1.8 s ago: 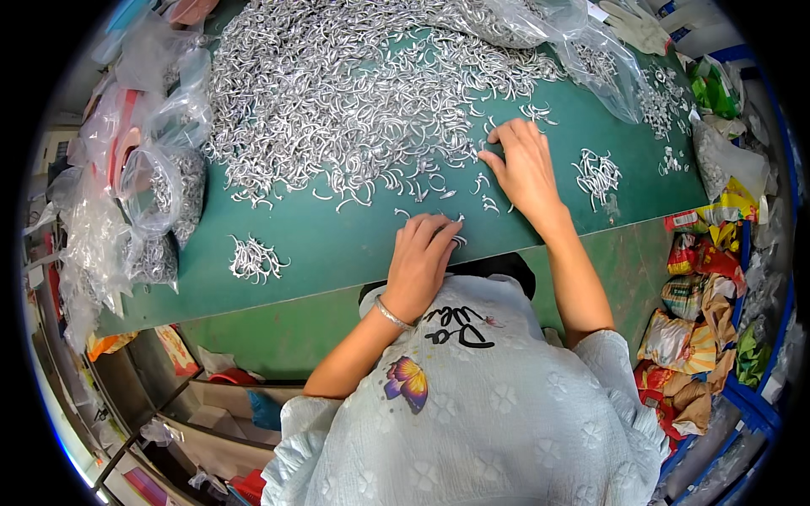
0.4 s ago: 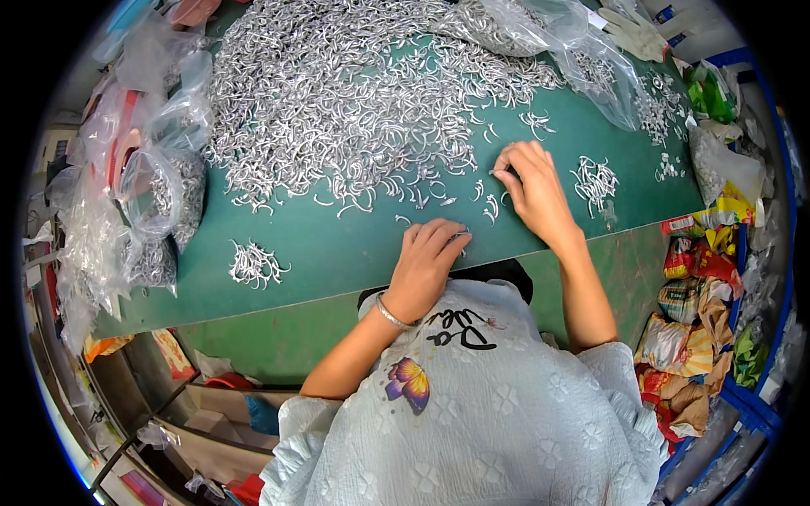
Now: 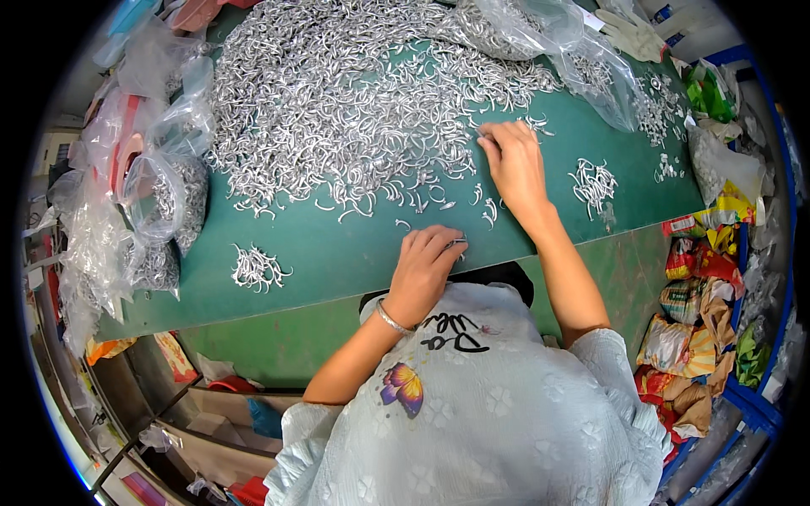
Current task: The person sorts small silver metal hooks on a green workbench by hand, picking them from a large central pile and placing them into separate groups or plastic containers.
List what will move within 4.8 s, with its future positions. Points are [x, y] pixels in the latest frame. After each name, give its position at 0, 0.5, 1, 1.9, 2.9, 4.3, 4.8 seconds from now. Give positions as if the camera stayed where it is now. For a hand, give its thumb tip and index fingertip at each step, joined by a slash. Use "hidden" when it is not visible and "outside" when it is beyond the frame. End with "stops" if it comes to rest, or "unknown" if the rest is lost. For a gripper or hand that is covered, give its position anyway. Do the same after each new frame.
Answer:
right hand: [483, 140]/[483, 133] [545, 157]/[551, 147] [489, 195]/[495, 191] [533, 140]/[539, 139] [565, 139]/[571, 138] [583, 164]/[587, 163] [485, 195]/[493, 163]

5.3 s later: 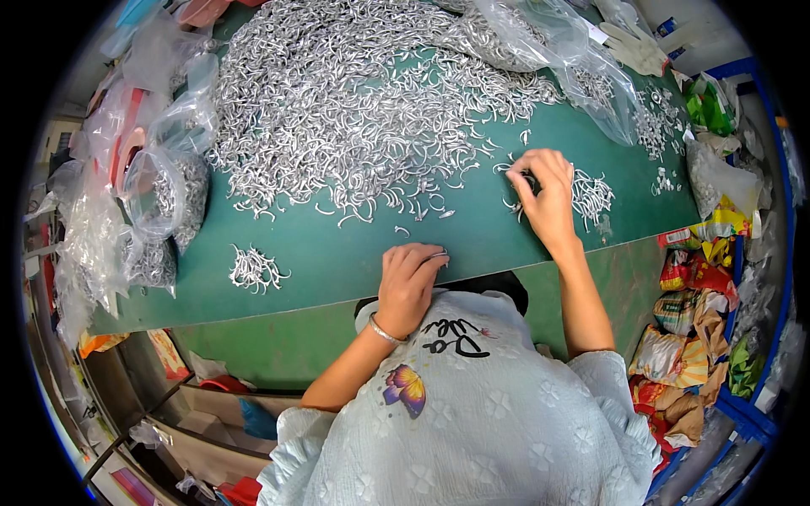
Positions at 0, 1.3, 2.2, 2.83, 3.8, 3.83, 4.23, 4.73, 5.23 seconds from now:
small bunch of silver hooks: hidden hidden hidden [464, 234] [443, 251] [443, 251] [443, 251] [424, 268] [423, 293]
left hand: [433, 270]/[444, 258] [441, 269]/[451, 253] [446, 269]/[465, 251] [444, 269]/[472, 250] [435, 304]/[437, 287] [439, 309]/[443, 297] [419, 264]/[454, 267] [406, 261]/[446, 267] [420, 268]/[440, 271]
right hand: [507, 180]/[515, 169] [489, 189]/[494, 186] [481, 177]/[487, 169] [486, 219]/[484, 204] [485, 210]/[487, 205] [484, 211]/[486, 205] [453, 242]/[456, 221] [425, 283]/[421, 256] [425, 300]/[424, 293]

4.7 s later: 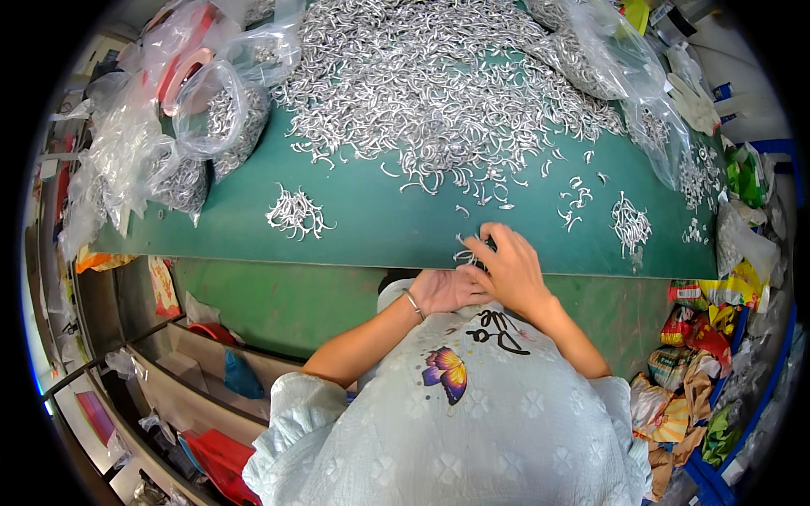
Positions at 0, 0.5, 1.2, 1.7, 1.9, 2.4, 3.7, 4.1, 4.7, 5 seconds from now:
small bunch of silver hooks: [468, 254] [453, 282] hidden hidden hidden hidden hidden hidden hidden hidden
handful of silver hooks: hidden hidden hidden hidden hidden hidden hidden [410, 177] [387, 102] [381, 78]
handful of silver hooks: hidden hidden hidden hidden hidden hidden [522, 168] [504, 178] [543, 109] [564, 109]
left hand: [447, 246]/[485, 260] [457, 257]/[475, 264] [299, 180]/[297, 180] [342, 206]/[315, 183] [377, 199]/[349, 164] [422, 150]/[398, 88] [419, 216]/[416, 160] [423, 202]/[431, 183] [370, 85]/[378, 76] [389, 75]/[381, 46]
right hand: [465, 269]/[468, 243] [462, 286]/[465, 278] [478, 257]/[480, 254] [457, 222]/[461, 174] [431, 198]/[433, 146] [533, 149]/[533, 135] [507, 193]/[530, 146] [499, 184]/[503, 159] [550, 107]/[546, 85] [559, 103]/[560, 83]

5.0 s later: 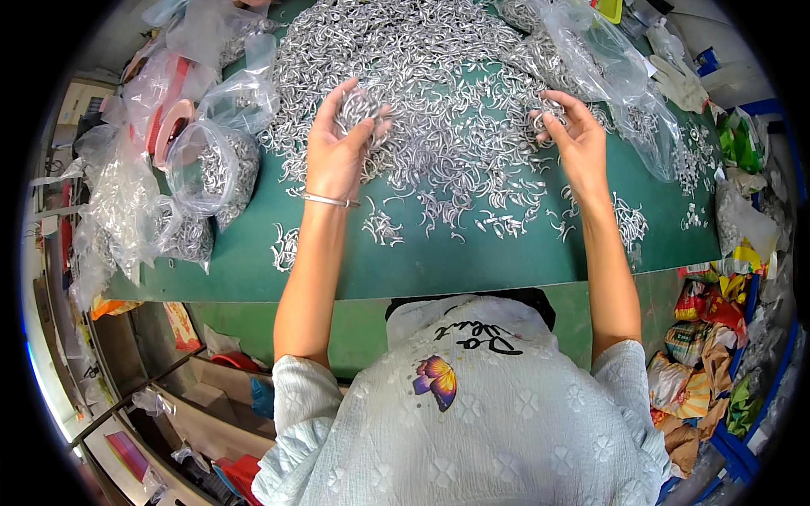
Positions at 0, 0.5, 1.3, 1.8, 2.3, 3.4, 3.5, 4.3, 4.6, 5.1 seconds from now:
left hand: [368, 113]/[356, 82] [358, 113]/[350, 72] [415, 211]/[425, 191] [391, 228]/[391, 203] [373, 204]/[393, 167] [462, 264]/[468, 256] [458, 263]/[464, 253] [468, 278]/[478, 268] [458, 229]/[468, 217] [481, 257]/[486, 241]
right hand: [541, 113]/[540, 92] [533, 157]/[531, 140] [544, 160]/[543, 147] [516, 200]/[511, 185] [540, 179]/[539, 166] [520, 207]/[524, 200] [530, 204]/[533, 201] [535, 195]/[540, 192] [540, 196]/[541, 195] [513, 197]/[511, 186]

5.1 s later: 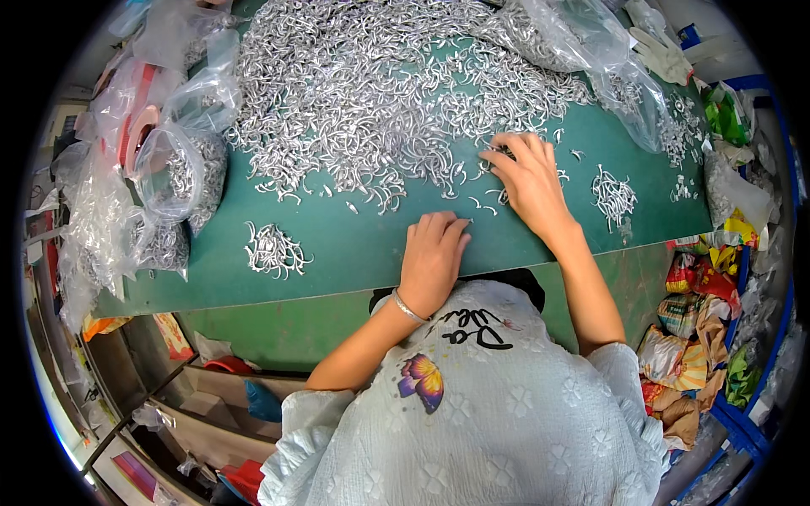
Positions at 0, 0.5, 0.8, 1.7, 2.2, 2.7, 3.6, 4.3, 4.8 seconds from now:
left hand: [462, 240]/[466, 222] [456, 257]/[465, 235] [450, 256]/[454, 244] [480, 246]/[485, 222] [473, 253]/[482, 237] [470, 254]/[479, 239] [470, 260]/[481, 247] [420, 245]/[419, 236] [411, 252]/[400, 224]
right hand: [493, 175]/[490, 163] [470, 220]/[471, 213] [460, 176]/[464, 165] [496, 213]/[504, 184] [524, 132]/[517, 117] [490, 174]/[491, 167] [518, 194]/[517, 182] [513, 175]/[518, 167] [440, 234]/[445, 227]

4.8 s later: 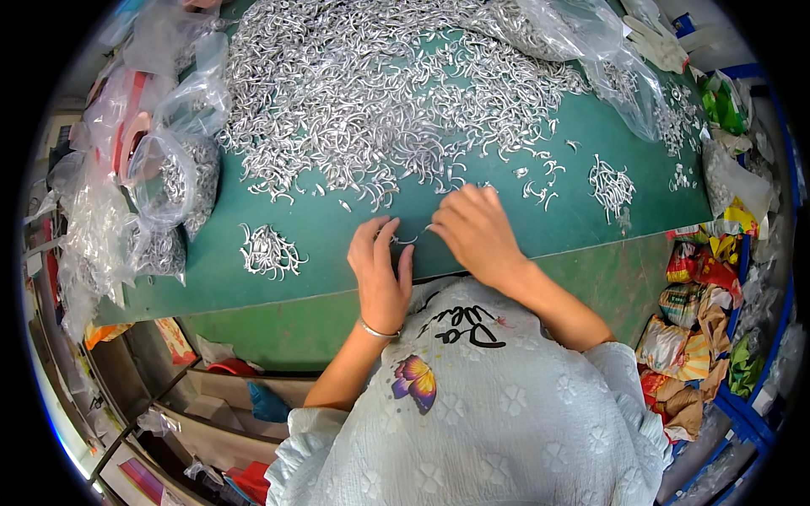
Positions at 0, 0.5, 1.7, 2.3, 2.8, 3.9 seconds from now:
left hand: [406, 249]/[394, 221] [410, 246]/[407, 231] [402, 260]/[410, 243] [410, 257]/[421, 238] [411, 254]/[419, 227] [408, 254]/[417, 237]
right hand: [435, 229]/[440, 222] [498, 172]/[506, 163] [461, 173]/[464, 168] [452, 152]/[457, 148] [425, 217]/[430, 215] [478, 219]/[480, 212]

